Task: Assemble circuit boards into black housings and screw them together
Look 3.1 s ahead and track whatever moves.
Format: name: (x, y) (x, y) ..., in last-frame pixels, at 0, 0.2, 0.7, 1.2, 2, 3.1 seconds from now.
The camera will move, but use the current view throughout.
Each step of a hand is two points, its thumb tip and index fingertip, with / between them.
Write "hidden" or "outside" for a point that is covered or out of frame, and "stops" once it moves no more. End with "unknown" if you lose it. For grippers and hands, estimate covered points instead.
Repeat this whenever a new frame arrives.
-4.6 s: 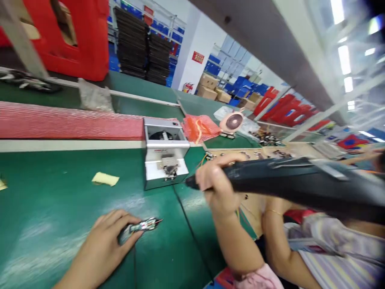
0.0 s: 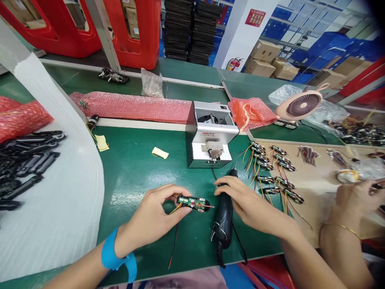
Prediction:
black electric screwdriver: (224, 215) (236, 196) stops
black housing with wired circuit board: (192, 203) (197, 200) (199, 193) (198, 198) (194, 192) (188, 189)
left hand: (187, 205)/(189, 198) (192, 203)/(196, 195) (187, 198)/(188, 208) (192, 196)/(194, 193) (186, 185)/(187, 184) (187, 185)/(180, 190)
right hand: (231, 198)/(215, 196) (201, 202)/(200, 207) (194, 194)/(200, 208) (193, 201)/(199, 209) (192, 200)/(187, 197) (196, 189)/(182, 189)

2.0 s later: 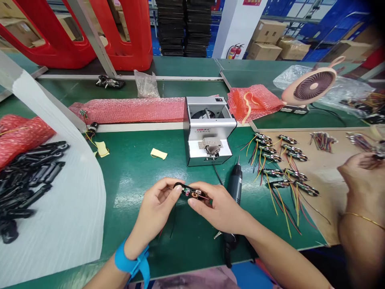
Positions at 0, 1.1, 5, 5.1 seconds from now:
black housing with wired circuit board: (191, 193) (185, 189) hidden hidden
left hand: (182, 186)/(184, 184) (183, 186)/(178, 191) unknown
right hand: (189, 201)/(185, 197) (193, 190)/(180, 190) (74, 122)/(82, 124) (73, 116)/(81, 117)

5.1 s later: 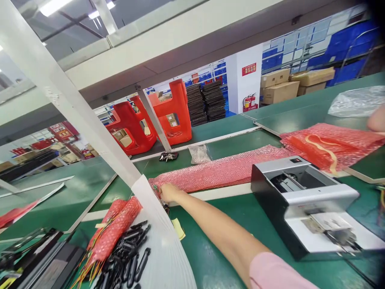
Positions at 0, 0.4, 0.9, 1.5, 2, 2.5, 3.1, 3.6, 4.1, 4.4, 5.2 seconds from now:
green circuit board with red and yellow wires: (156, 189) (157, 179) (201, 210) hidden outside outside hidden outside outside outside outside
right hand: (158, 196)/(162, 195) (156, 182)/(158, 181) (199, 234)/(200, 228) unknown

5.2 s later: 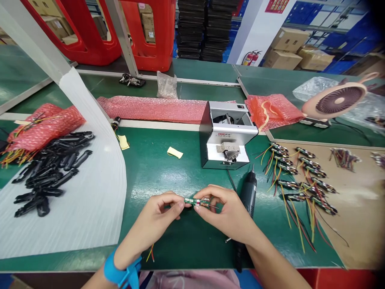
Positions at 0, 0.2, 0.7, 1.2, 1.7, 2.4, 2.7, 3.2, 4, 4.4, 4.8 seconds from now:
green circuit board with red and yellow wires: (197, 201) (197, 201) (194, 199) (176, 205) (177, 204) (178, 205) (178, 205) (175, 205) (179, 204) stops
black plastic housing: (188, 206) (188, 206) (188, 206) (188, 206) (174, 204) (173, 207) (173, 207) (170, 208) (175, 205) stops
left hand: (188, 202)/(190, 210) (187, 201)/(190, 205) (185, 198)/(185, 210) (173, 204)/(174, 215) (168, 207)/(174, 198) (166, 210)/(168, 207) (167, 210)/(170, 212) (169, 211)/(173, 216) (170, 208)/(166, 220) (169, 211)/(169, 220) (169, 212)/(170, 222)
right hand: (197, 206)/(194, 202) (197, 206)/(194, 200) (196, 204)/(191, 197) (181, 209)/(180, 207) stops

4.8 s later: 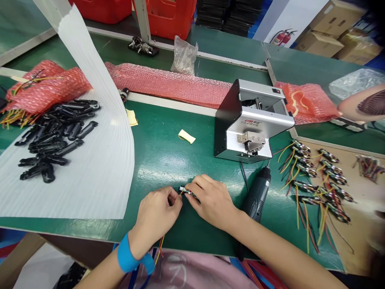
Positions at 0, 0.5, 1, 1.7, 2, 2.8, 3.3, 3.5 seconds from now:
green circuit board with red and yellow wires: (186, 191) (185, 191) (185, 192) (187, 191) (192, 191) (194, 192) stops
black plastic housing: (182, 192) (182, 191) (183, 191) (182, 190) (186, 191) (190, 192) stops
left hand: (176, 197)/(176, 206) (178, 198)/(180, 205) (177, 197)/(180, 204) (183, 187)/(189, 187) (184, 189)/(187, 190) stops
right hand: (188, 193)/(187, 191) (189, 193)/(191, 195) (192, 194)/(192, 196) (190, 192)/(190, 194) (191, 193)/(187, 181) (197, 197)/(193, 189) (199, 197)/(197, 188) (199, 197)/(197, 190)

